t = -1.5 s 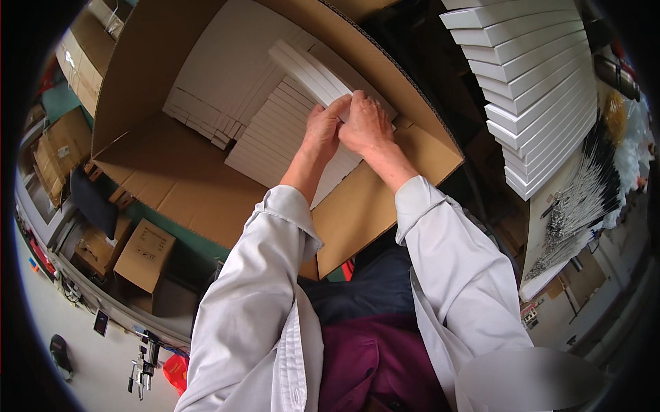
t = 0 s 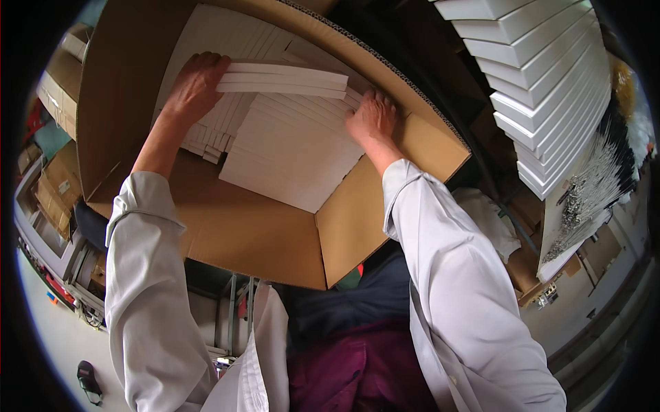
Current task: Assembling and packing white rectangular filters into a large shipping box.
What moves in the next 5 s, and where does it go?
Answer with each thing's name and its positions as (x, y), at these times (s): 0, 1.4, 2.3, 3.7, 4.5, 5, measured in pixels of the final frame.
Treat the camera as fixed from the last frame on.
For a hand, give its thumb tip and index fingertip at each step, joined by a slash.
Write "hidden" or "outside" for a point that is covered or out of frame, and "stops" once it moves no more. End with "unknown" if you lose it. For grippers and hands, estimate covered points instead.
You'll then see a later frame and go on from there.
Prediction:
small bundle of slim white boxes: (280, 80) (319, 70) (325, 73) (330, 66) (342, 75) (348, 77)
left hand: (215, 84)/(224, 63) (254, 55)/(271, 32) (274, 49)/(290, 30) (280, 31)/(264, 20) (309, 46)/(286, 27) (312, 46)/(291, 25)
right hand: (351, 108)/(370, 91) (349, 102)/(362, 104) (362, 103)/(384, 101) (353, 107)/(374, 101) (372, 99)/(368, 104) (373, 99)/(373, 101)

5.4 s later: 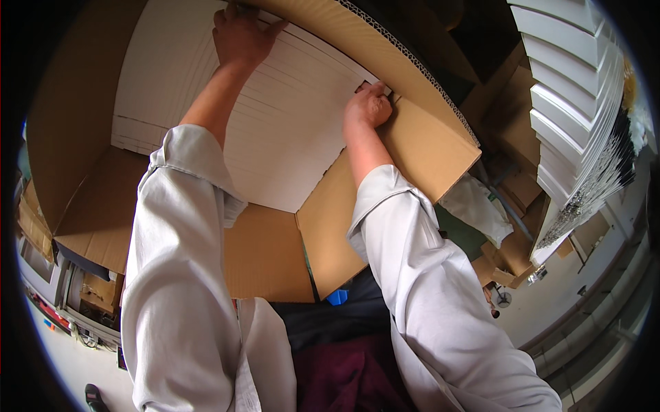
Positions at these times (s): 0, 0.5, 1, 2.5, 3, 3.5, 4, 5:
left hand: (282, 21)/(259, 2) (284, 22)/(259, 5) (277, 22)/outside (287, 22)/(255, 12) (288, 23)/(257, 12) (288, 26)/(261, 12) (281, 30)/(253, 20) (243, 90)/(228, 82)
right hand: (383, 79)/(360, 84) (381, 85)/(362, 90) (384, 84)/(366, 87) (342, 93)/(368, 80) (343, 100)/(381, 84) (341, 100)/(380, 83) (334, 102)/(375, 86) (302, 131)/(327, 114)

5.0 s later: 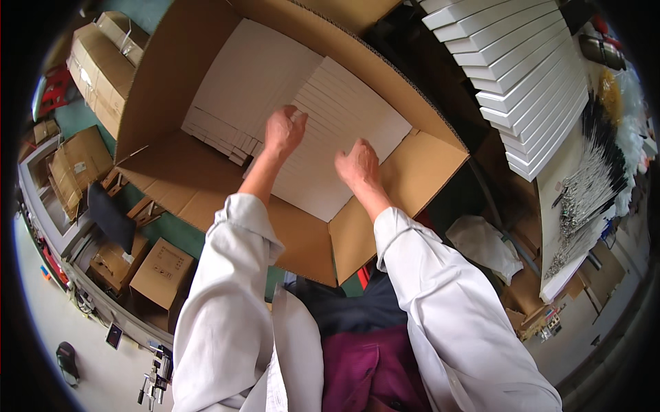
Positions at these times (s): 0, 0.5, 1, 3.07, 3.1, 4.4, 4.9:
large stack of slim white boxes: (521, 72) (521, 72) (521, 72) (515, 104) (515, 105) (369, 255) (264, 169)
left hand: (305, 112)/(292, 106) (409, 125)/(391, 104) outside/(392, 12) (510, 78)/(464, 74) (511, 75)/(467, 70) (322, 247)/(315, 242) (217, 152)/(222, 161)
right hand: (344, 151)/(364, 143) (449, 203)/(450, 193) (536, 164)/(533, 156) (541, 166)/(531, 156) (539, 166)/(530, 155) (412, 296)/(423, 266) (312, 212)/(330, 190)

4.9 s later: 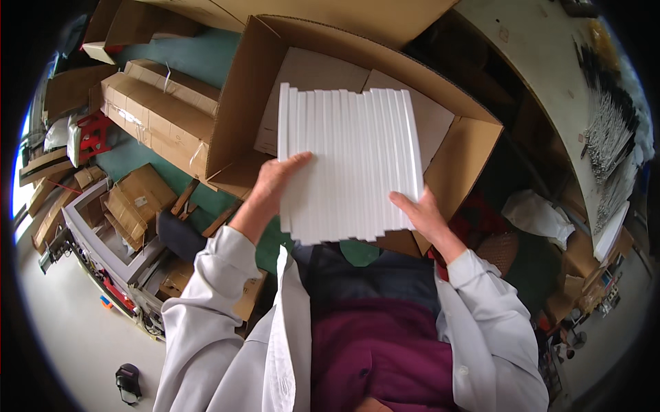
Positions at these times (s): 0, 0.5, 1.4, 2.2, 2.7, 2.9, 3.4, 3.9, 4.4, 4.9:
large stack of slim white boxes: (349, 165) (312, 124) (315, 113) (317, 112) (311, 113) (310, 112) (313, 112) (307, 108) (307, 108) (301, 115)
slim white rectangular box: hidden hidden (301, 111) (302, 106) (296, 107) (294, 107) (287, 112) (350, 120) (406, 148) (392, 136)
left hand: (308, 156)/(307, 166) (281, 115)/(277, 122) (280, 112)/(267, 110) (313, 127)/(289, 115) (300, 128)/(276, 107) (297, 130)/(274, 111) (291, 132)/(280, 121) (349, 156)/(336, 138) (311, 141)/(301, 140) (302, 148)/(291, 139)
right hand: (391, 194)/(400, 177) (338, 154)/(351, 142) (323, 143)/(350, 135) (325, 138)/(338, 152) (326, 138)/(341, 149) (326, 140)/(341, 152) (342, 136)/(353, 150) (338, 123)/(336, 124) (396, 142)/(403, 145) (353, 146)/(370, 144)

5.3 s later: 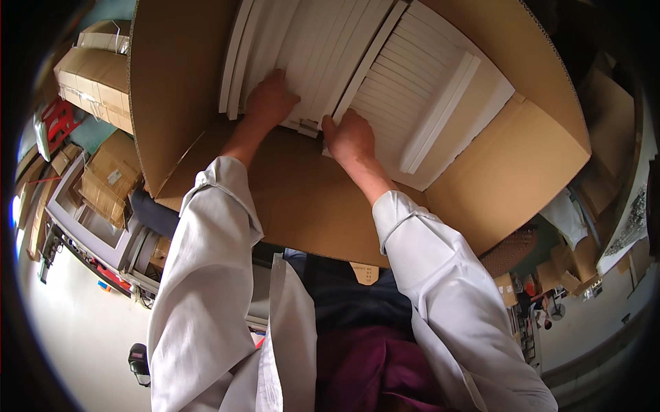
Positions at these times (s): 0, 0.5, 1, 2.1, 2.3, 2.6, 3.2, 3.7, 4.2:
large stack of slim white boxes: (307, 54) (309, 51) (307, 53) (300, 64) (302, 62) (295, 68) (311, 60) (304, 60) (302, 57)
left hand: (296, 97)/(279, 76) (290, 98)/(275, 81) (289, 95)/(272, 74) (325, 96)/(329, 109) (318, 94)/(321, 104) (314, 91)/(321, 101) (311, 90)/(324, 92) (300, 99)/(314, 97) (267, 102)/(275, 102)
right hand: (324, 117)/(342, 122) (319, 114)/(333, 122) (326, 111)/(340, 125) (336, 92)/(348, 114) (337, 94)/(348, 112) (338, 90)/(352, 106) (345, 90)/(358, 113) (348, 95)/(355, 110) (345, 91)/(358, 117)

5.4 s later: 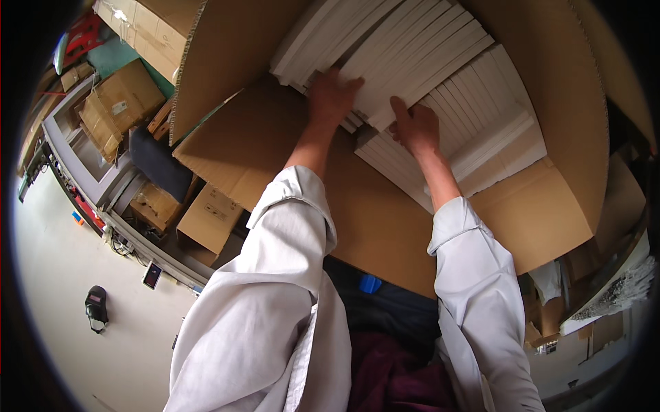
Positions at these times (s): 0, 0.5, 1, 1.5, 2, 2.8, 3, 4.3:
left hand: (363, 82)/(338, 73) (367, 78)/(338, 64) (377, 83)/(349, 61) (383, 74)/(358, 53) (340, 74)/(324, 82) (347, 76)/(362, 93) (322, 76)/(339, 85) (353, 54)/(318, 14)
right hand: (393, 98)/(395, 125) (396, 100)/(404, 117) (451, 84)/(457, 94) (451, 81)/(468, 64) (456, 83)/(474, 67) (451, 76)/(470, 60) (454, 77)/(473, 60) unknown

